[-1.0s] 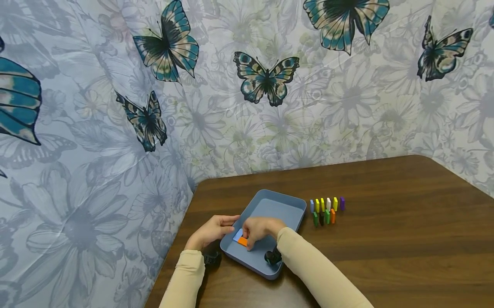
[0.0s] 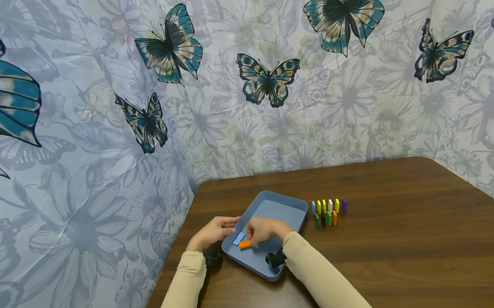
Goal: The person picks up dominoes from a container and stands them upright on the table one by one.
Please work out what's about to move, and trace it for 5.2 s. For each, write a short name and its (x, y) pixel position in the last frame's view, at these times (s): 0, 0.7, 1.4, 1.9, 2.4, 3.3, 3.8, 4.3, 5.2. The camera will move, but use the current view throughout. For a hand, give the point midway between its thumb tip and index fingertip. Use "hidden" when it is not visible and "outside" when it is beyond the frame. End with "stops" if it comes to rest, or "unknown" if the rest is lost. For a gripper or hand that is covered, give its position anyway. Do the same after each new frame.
orange domino: (246, 245) (248, 233) (261, 220) (276, 211) (291, 208) (317, 203) (332, 203) (334, 209) (334, 211)
right hand: (251, 246) (253, 235) (266, 222) (280, 211) (293, 204) (319, 197) (333, 198) (335, 204) (334, 208)

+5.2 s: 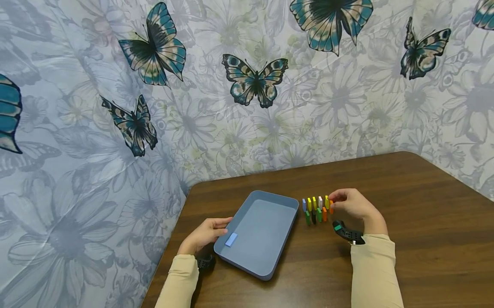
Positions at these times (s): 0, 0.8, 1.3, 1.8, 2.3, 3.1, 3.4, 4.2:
right hand: (331, 204) (331, 212) (332, 214) (330, 213) (332, 210) (315, 192) (293, 195) (234, 223)

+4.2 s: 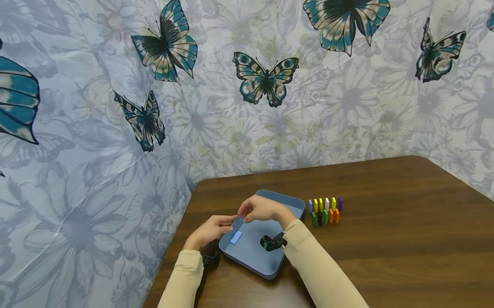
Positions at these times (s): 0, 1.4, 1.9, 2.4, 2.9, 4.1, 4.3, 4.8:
light blue domino: (236, 237) (237, 239) (237, 240) (238, 241) (240, 240) (255, 220) (259, 216) (270, 211)
right hand: (241, 221) (240, 240) (242, 242) (242, 243) (244, 241) (259, 221) (263, 217) (273, 210)

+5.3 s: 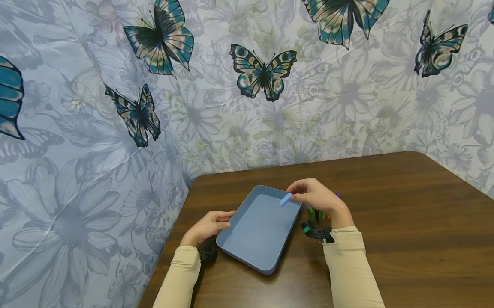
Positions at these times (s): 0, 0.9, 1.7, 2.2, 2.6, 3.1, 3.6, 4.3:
light blue domino: (286, 199) (314, 194) (334, 199) (340, 202) (340, 203) (340, 207) (341, 210) hidden
right hand: (289, 197) (314, 187) (333, 192) (339, 196) (340, 199) (340, 203) (341, 206) unknown

